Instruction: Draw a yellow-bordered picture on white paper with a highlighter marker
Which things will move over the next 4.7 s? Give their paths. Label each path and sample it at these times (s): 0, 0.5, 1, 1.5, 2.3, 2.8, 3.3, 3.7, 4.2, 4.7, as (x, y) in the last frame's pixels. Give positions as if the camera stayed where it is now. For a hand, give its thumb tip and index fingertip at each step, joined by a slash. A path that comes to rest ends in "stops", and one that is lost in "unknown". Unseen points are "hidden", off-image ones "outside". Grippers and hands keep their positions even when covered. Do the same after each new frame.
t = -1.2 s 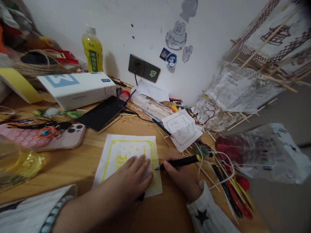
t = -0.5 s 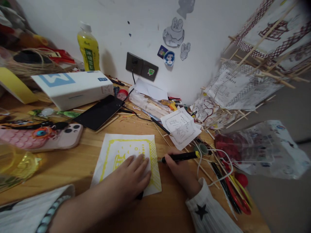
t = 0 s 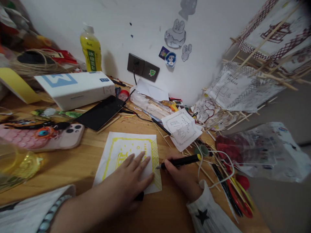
white paper with yellow drawing: (128, 163) (129, 163) (128, 159) (127, 158) stops
black marker cap: (139, 197) (139, 196) (139, 190) (140, 198) stops
right hand: (165, 159)/(165, 168) (164, 160)/(164, 169) (170, 155)/(170, 161) (164, 160)/(163, 166) (165, 155)/(165, 162) (164, 161)/(164, 168) (164, 160)/(163, 166) (168, 156)/(169, 163) (163, 163)/(163, 170) (168, 157)/(169, 165)

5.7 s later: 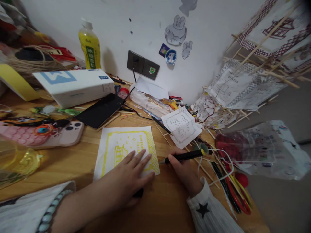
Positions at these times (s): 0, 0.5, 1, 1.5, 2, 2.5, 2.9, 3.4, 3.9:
white paper with yellow drawing: (126, 154) (126, 154) (126, 153) (126, 153) (126, 153) (124, 160) (138, 161) (139, 157) (135, 160)
black and yellow highlighter marker: (184, 157) (179, 161) (183, 157) (181, 158) (180, 158) (190, 148) (165, 159) (164, 152) (160, 153)
black marker cap: (138, 194) (137, 194) (138, 194) (137, 193) (137, 194) (125, 150) (131, 154) (122, 132) (115, 126)
left hand: (139, 203)/(153, 175) (138, 203)/(153, 175) (138, 203)/(154, 175) (136, 203)/(154, 175) (135, 201)/(154, 175) (128, 150)/(140, 142) (133, 155)/(133, 146) (132, 134)/(133, 126) (133, 132)/(138, 124)
right hand: (168, 155)/(169, 162) (164, 160)/(166, 168) (168, 158)/(169, 163) (167, 159)/(168, 164) (166, 160)/(168, 165) (178, 140)/(175, 142) (157, 158)/(155, 141) (158, 156)/(158, 137) (156, 155)/(155, 138)

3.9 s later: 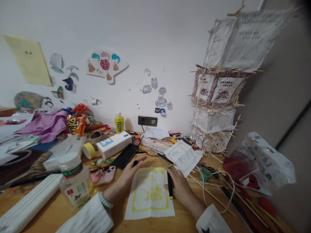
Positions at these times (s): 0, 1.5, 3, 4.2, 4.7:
white paper with yellow drawing: (151, 191) (139, 195) stops
black and yellow highlighter marker: (170, 184) (181, 173) (181, 172) (179, 174) (178, 175)
black marker cap: (135, 164) (157, 202) stops
left hand: (146, 166)/(149, 160) (154, 203)/(165, 188) stops
right hand: (167, 186)/(164, 170) (170, 173)/(172, 179) (170, 173)/(172, 178) (168, 174)/(171, 180) (167, 175)/(169, 181)

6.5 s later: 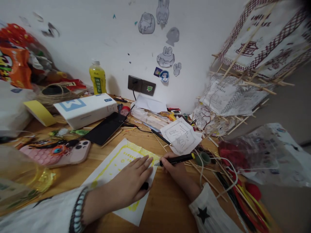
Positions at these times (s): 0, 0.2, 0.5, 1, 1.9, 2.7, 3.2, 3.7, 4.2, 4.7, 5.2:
black and yellow highlighter marker: (176, 160) (174, 160) (173, 161) (175, 158) (173, 157) (173, 160) (173, 160) (173, 161) (172, 163) (172, 162) (172, 165)
right hand: (161, 159)/(161, 164) (160, 159)/(161, 165) (159, 160)/(160, 166) (162, 160)/(163, 167) (160, 158)/(162, 165) (159, 161)/(160, 167) (159, 162)/(160, 167) (159, 163)/(161, 170) (158, 164)/(159, 170) (159, 166)/(163, 172) (156, 167)/(158, 172)

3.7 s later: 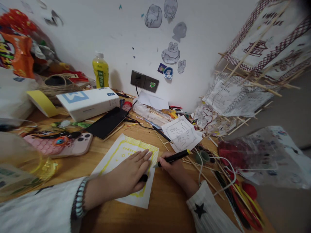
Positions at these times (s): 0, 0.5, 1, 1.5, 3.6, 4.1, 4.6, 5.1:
white paper with yellow drawing: (126, 168) (126, 168) (126, 168) (126, 169) (125, 176) (125, 176) (125, 175) (130, 179)
black and yellow highlighter marker: (173, 158) (173, 160) (173, 159) (172, 161) (196, 152) (228, 185) (210, 171) (179, 168)
black marker cap: (143, 178) (144, 178) (144, 178) (144, 178) (163, 182) (173, 168) (166, 185) (148, 195)
left hand: (138, 180)/(151, 164) (139, 179)/(151, 165) (139, 180)/(151, 165) (139, 179)/(152, 161) (172, 187)/(175, 168) (186, 167)/(188, 163) (167, 189)/(169, 184) (152, 200)/(151, 181)
right hand: (159, 159)/(162, 166) (158, 160)/(159, 166) (159, 162)/(163, 168) (157, 163)/(158, 168) (184, 137)/(179, 133) (205, 161)/(200, 150) (198, 156)/(195, 147) (167, 158)/(167, 151)

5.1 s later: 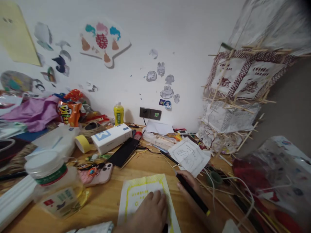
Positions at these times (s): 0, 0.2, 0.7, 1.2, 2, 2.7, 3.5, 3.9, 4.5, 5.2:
white paper with yellow drawing: (147, 207) (149, 206) (147, 205) (147, 201) (147, 200) (147, 201) stops
black and yellow highlighter marker: (192, 194) (193, 191) (183, 174) (184, 178) (187, 174) (185, 178) (184, 180) (186, 177) (184, 180) (189, 178)
black marker cap: (165, 228) (166, 231) outside outside stops
left hand: outside/(167, 211) (171, 227)/(171, 212) outside/(171, 216) (170, 229)/(175, 213) (171, 228)/(173, 212) outside/(174, 212) outside/(174, 212) outside/(174, 211) outside/(171, 208) outside/(171, 209)
right hand: (179, 183)/(177, 175) (176, 185)/(174, 184) (170, 172)/(168, 172) (171, 179)/(170, 186) (175, 172)/(175, 178) (172, 178)/(172, 185) (171, 181)/(170, 187) (174, 176)/(175, 183) (170, 181)/(169, 187) (174, 177)/(174, 185)

